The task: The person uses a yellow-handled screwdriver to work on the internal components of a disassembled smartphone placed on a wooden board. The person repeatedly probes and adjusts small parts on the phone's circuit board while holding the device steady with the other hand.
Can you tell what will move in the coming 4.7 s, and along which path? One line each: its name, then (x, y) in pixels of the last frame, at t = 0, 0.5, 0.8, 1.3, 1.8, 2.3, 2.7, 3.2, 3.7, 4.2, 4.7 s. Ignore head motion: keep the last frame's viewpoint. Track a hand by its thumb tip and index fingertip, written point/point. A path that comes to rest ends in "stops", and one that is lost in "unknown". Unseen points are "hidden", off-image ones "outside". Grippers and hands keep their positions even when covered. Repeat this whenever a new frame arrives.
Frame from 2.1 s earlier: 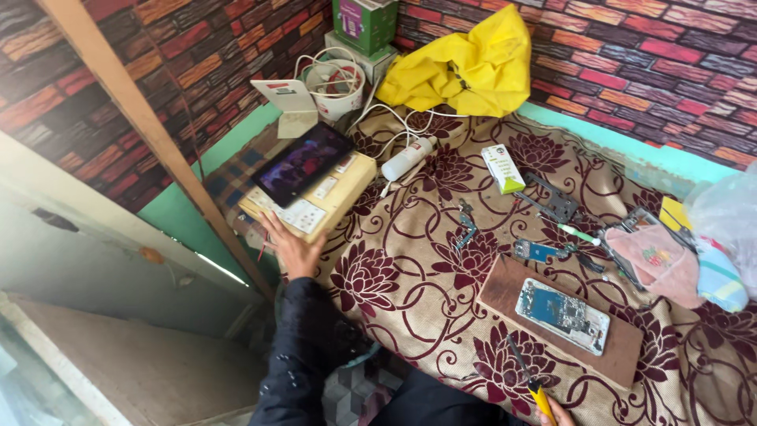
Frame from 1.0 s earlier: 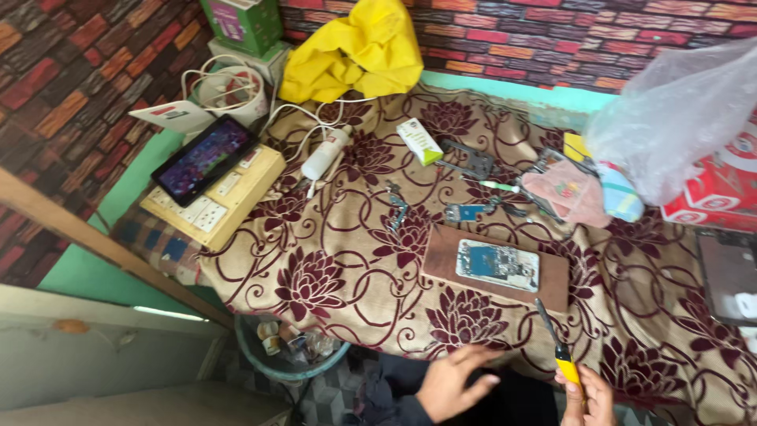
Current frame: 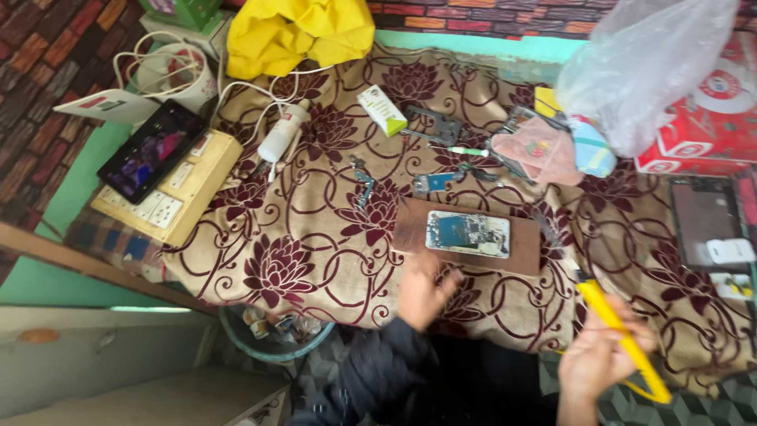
yellow-handled soldering iron: (598, 303) (601, 266) (584, 258) (566, 260) (563, 266) (560, 266) (558, 269) (548, 280) (547, 280) (544, 282) (563, 284)
disassembled white smartphone: (467, 234) (467, 234) (467, 234) (480, 232) (480, 235) (484, 238) (479, 235) (474, 234) (476, 236) (477, 233) (479, 227)
left hand: (463, 280)/(452, 264) (456, 253)/(441, 213) (463, 255)/(449, 216) (457, 255)/(461, 228) (454, 248)/(455, 223) (468, 266)/(461, 225) (459, 260)/(459, 235) (461, 260)/(466, 239) (447, 263)/(465, 242) (452, 257)/(466, 239) (465, 256)/(467, 233)
right hand: (606, 327)/(618, 326) (626, 283)/(639, 280) (598, 259)/(615, 260) (573, 263)/(589, 262) (572, 271)/(589, 271) (571, 273)/(588, 272) (571, 277)/(584, 279) (558, 286)/(573, 289) (559, 285)/(573, 290) (557, 286)/(572, 293) (585, 287)/(599, 291)

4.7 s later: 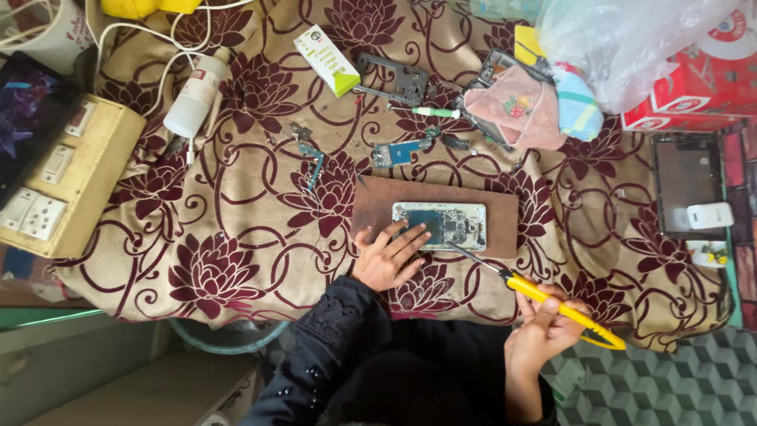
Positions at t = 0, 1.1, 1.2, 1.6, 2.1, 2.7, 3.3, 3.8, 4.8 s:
yellow-handled soldering iron: (529, 290) (525, 289) (525, 291) (518, 291) (515, 295) (512, 297) stops
right hand: (553, 297)/(566, 300) (540, 292)/(557, 300) (540, 295)/(556, 302) (535, 297)/(552, 303) (533, 303)/(551, 309) (528, 303)/(546, 311) stops

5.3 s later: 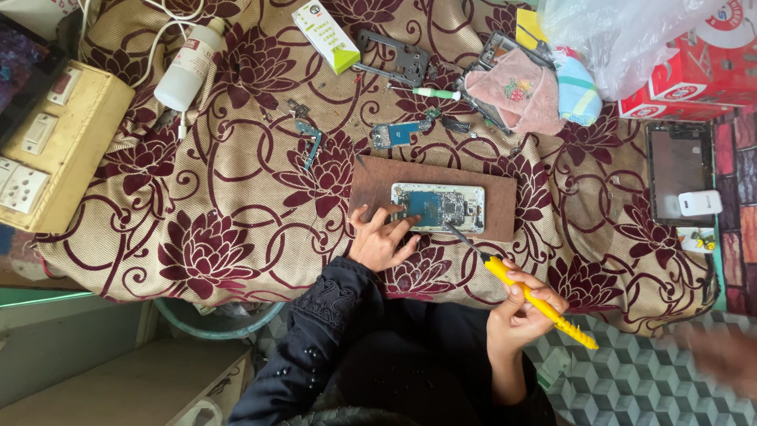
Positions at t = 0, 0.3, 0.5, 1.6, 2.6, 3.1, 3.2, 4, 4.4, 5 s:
yellow-handled soldering iron: (505, 275) (504, 267) (506, 259) (503, 263) (495, 273) (496, 273) (494, 274) (490, 275) (491, 278) (493, 280)
small green and white screwdriver: (435, 93) (435, 93) (435, 93) (446, 94) (387, 233) (400, 250) (399, 251) (389, 252) stops
left hand: (418, 236)/(416, 215) (417, 236)/(416, 216) (416, 235)/(416, 215) (430, 106)/(441, 85) (395, 231)/(387, 226) (411, 245)/(411, 242) (415, 250)/(411, 245) (406, 251)/(404, 255) (413, 253)/(406, 258) (413, 255)/(406, 258)
right hand: (516, 280)/(536, 288) (513, 268)/(530, 276) (513, 258)/(529, 265) (507, 263)/(525, 269) (496, 271)/(512, 282) (494, 273)/(511, 283) (492, 273)/(509, 283) (490, 274)/(506, 286) (495, 280)/(512, 293) (496, 280)/(513, 295)

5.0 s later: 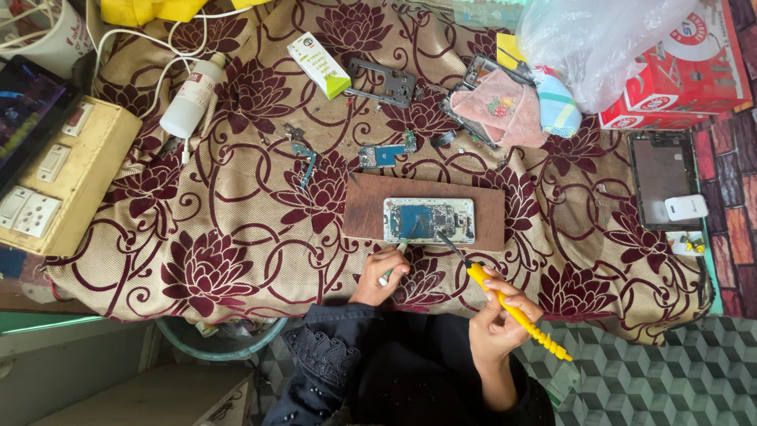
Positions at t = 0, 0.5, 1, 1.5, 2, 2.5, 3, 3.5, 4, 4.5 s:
yellow-handled soldering iron: (487, 284) (489, 284) (510, 292) (566, 297) (579, 320) (557, 313) (636, 302) outside outside (518, 259)
small green and white screwdriver: (392, 266) (395, 264) (335, 269) (320, 249) (303, 227) (284, 201) (381, 260) (503, 395) (437, 369) (389, 248)
left hand: (411, 266)/(404, 270) (413, 266)/(405, 271) (353, 270)/(354, 263) (166, 396)/(169, 353) (151, 291)/(132, 252) (285, 156)/(307, 165) (390, 257)/(395, 258) (535, 398)/(520, 376) (465, 369)/(459, 357) (399, 246)/(402, 245)
right hand: (490, 284)/(507, 297) (493, 286)/(510, 298) (523, 302)/(541, 314) (599, 316)/(612, 324) (612, 338)/(621, 348) (585, 330)/(597, 336) (649, 326)/(676, 329) outside outside (530, 268)/(542, 268)

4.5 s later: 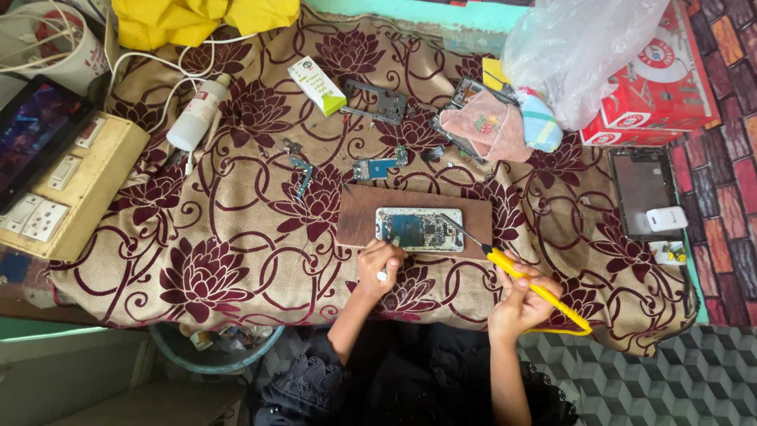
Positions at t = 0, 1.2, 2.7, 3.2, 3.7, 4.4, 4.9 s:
yellow-handled soldering iron: (511, 267) (492, 271) (492, 276) stops
right hand: (523, 275)/(534, 276) (498, 273)/(512, 280) (495, 278)/(508, 285) stops

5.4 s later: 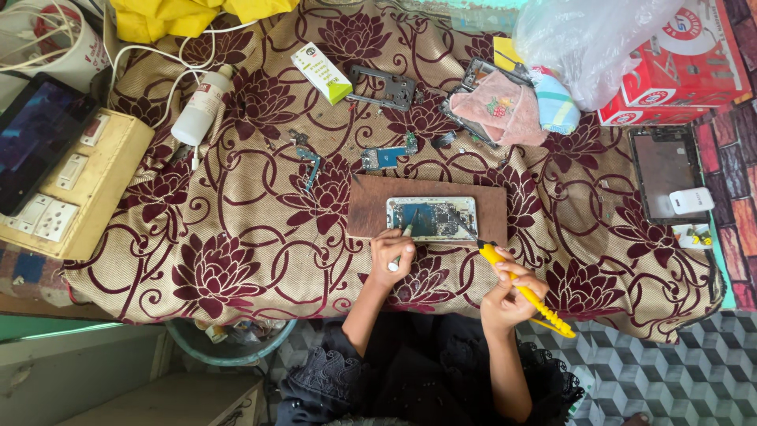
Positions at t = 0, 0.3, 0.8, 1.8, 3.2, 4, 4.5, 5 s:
yellow-handled soldering iron: (500, 264) (499, 264) (498, 266) (493, 264) (496, 284) stops
left hand: (413, 241)/(405, 253) (413, 242)/(406, 254) (411, 241)/(406, 256) (401, 250)/(402, 260) stops
right hand: (503, 267)/(519, 278) (500, 267)/(517, 278) (503, 268)/(519, 281) (493, 264)/(507, 275) (501, 288)/(516, 300) stops

